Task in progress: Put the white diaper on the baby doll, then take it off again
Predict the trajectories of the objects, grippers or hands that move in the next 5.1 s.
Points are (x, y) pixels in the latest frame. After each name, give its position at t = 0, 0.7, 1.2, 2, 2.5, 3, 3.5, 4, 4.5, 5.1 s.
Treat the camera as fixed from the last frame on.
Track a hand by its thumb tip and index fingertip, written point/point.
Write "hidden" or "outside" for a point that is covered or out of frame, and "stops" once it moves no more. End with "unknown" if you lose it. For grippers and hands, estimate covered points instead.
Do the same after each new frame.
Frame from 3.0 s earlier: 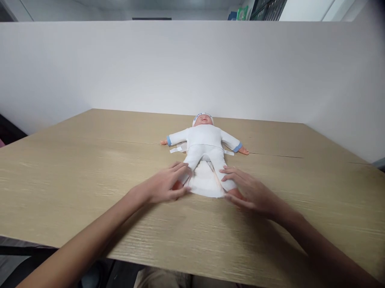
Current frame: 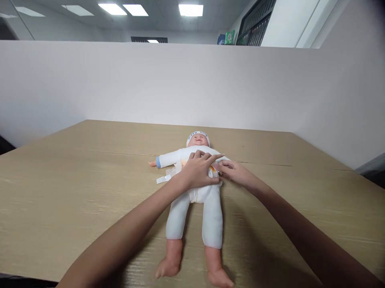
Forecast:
left hand: (221, 180)/(222, 158) (204, 165)/(208, 154) (171, 174)/(169, 171) (187, 159)/(179, 168) (185, 163)/(184, 163) (185, 160)/(186, 176) (199, 203)/(188, 202) (197, 203)/(192, 200) (197, 204)/(191, 204) (197, 204)/(190, 196)
right hand: (214, 165)/(222, 174) (215, 187)/(209, 167) (210, 179)/(206, 169) (181, 169)/(194, 168) (191, 161)/(201, 165) (194, 191)/(200, 194) (204, 204)/(209, 206) (206, 208)/(205, 203) (203, 208)/(206, 201) (205, 204)/(209, 200)

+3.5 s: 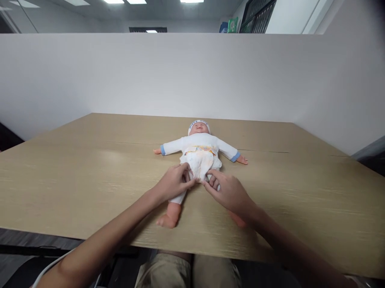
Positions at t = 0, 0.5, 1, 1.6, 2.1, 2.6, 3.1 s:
left hand: (200, 179)/(190, 180) (198, 180)/(194, 179) (199, 181)/(193, 181) (199, 180)/(192, 175) (197, 178)/(186, 167) (195, 170)/(195, 170) (180, 167)/(181, 165)
right hand: (205, 181)/(209, 184) (206, 185)/(206, 181) (204, 185)/(206, 180) (206, 181)/(209, 178) (210, 176)/(212, 178) (209, 173)/(212, 177) (220, 175)/(217, 173)

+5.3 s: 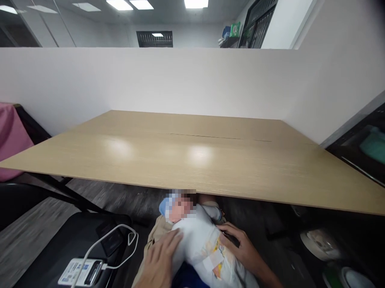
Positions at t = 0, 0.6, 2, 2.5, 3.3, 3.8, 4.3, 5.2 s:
baby doll in white outfit: (203, 244) (202, 240) (199, 234) (193, 241) (190, 233) (185, 237) (216, 229) (216, 195)
left hand: outside/(193, 238) (221, 268)/(222, 261) (245, 276)/(244, 245) (240, 261)/(236, 253) (235, 262)/(232, 260) (239, 273)/(232, 261) unknown
right hand: (220, 236)/(213, 230) (226, 222)/(221, 219) unknown

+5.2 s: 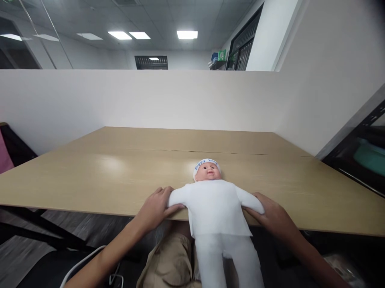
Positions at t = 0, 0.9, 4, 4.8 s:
baby doll in white outfit: (220, 224) (201, 158) (199, 148) (199, 148)
left hand: (183, 204)/(174, 198) (180, 154)/(174, 149) unknown
right hand: (246, 204)/(249, 204) (221, 156)/(222, 151) (211, 259)/(204, 245) (197, 223)/(195, 202)

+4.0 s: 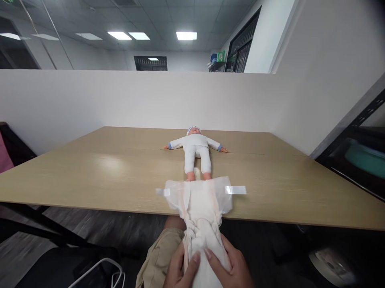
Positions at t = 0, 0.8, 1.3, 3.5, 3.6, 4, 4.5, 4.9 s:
baby doll in white outfit: (196, 147) (196, 147) (196, 147) (188, 125) (188, 126) (190, 132) (190, 139) (189, 138)
white diaper: (202, 222) (200, 224) (199, 213) hidden hidden (195, 169) stops
right hand: (206, 249)/(201, 238) (194, 218)/(192, 199) (190, 212)/(189, 192) unknown

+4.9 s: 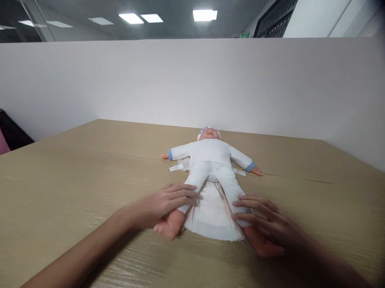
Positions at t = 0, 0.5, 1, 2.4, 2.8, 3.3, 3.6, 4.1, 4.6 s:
baby doll in white outfit: (210, 163) (211, 164) (222, 173) stops
white diaper: (212, 208) (212, 208) (212, 208) hidden (212, 186) (212, 189) (211, 191) (212, 187) (209, 185)
left hand: (178, 218)/(205, 207) (177, 216)/(204, 210) (200, 241)/(204, 209) unknown
right hand: (250, 227)/(235, 219) (256, 227)/(238, 217) (244, 243)/(232, 210) unknown

